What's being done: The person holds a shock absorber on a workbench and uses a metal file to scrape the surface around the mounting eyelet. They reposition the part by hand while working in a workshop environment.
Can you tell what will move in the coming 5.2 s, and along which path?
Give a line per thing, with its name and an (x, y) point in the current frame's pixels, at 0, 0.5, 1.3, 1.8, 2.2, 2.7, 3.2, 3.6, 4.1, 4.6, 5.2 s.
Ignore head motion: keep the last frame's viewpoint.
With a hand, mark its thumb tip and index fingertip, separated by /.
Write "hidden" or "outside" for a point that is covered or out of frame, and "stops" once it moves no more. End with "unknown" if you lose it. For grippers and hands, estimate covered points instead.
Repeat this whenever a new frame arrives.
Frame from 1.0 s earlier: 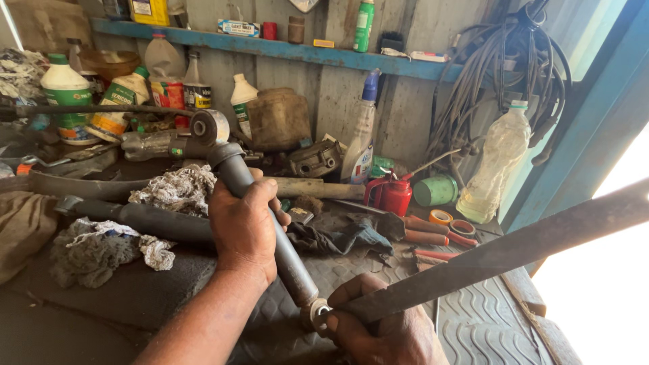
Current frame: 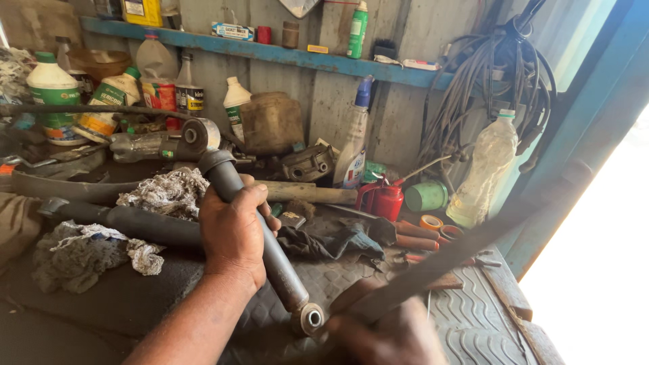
dark grey shock absorber with metal eyelets: (258, 227) (256, 227) (201, 271) (216, 328) (243, 306) (245, 310) (249, 310) (254, 307) (250, 315) (250, 314) (259, 319)
long flat metal file blade: (467, 247) (490, 284) (556, 275) (575, 267) (612, 293) (531, 298) (534, 288) (533, 288) (532, 308) (525, 312) (531, 309)
left hand: (262, 188)/(250, 183) (263, 183)/(250, 185) (201, 224)/(199, 232) (273, 345)/(265, 298) (319, 333)/(314, 293) (337, 330)/(336, 300) (332, 325)/(331, 307) (330, 321)/(333, 296) (322, 315)/(318, 304) (323, 314)/(315, 296) (327, 321)/(318, 305)
right hand: (334, 323)/(335, 310) (333, 301)/(335, 287) (387, 275)/(388, 271) (400, 271)/(400, 266) (413, 273)/(417, 267) (410, 294)/(408, 298) (401, 292)/(403, 295) (401, 290)/(403, 289) (403, 289)/(407, 284) (403, 291)/(405, 282) (387, 305)/(390, 296)

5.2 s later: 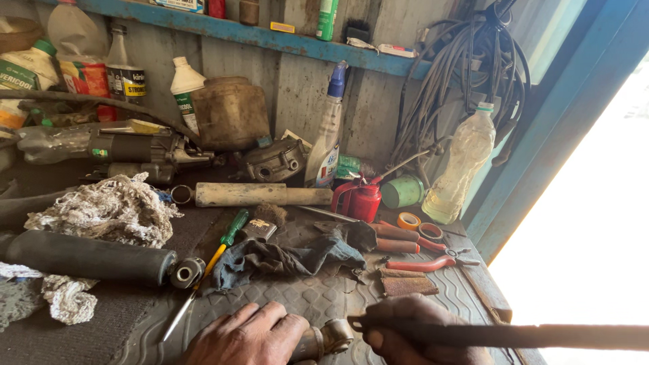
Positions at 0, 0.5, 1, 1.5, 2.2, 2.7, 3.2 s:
dark grey shock absorber with metal eyelets: (223, 358) (297, 348) (308, 344) (306, 336) (302, 348) (303, 342) (307, 341)
long flat metal file blade: (527, 336) (354, 340) hidden hidden hidden hidden hidden
left hand: (305, 354)/(292, 331) (297, 353)/(285, 341) (296, 354)/(286, 343) (294, 353)/(289, 335) (297, 357)/(286, 343) (302, 353)/(294, 328) (299, 357)/(291, 339)
right hand: (372, 332)/(375, 321) (367, 352)/(371, 344) (363, 344)/(365, 334) (366, 347)/(368, 340) (365, 351)/(364, 341) (364, 357)/(367, 350) (365, 350)/(363, 342)

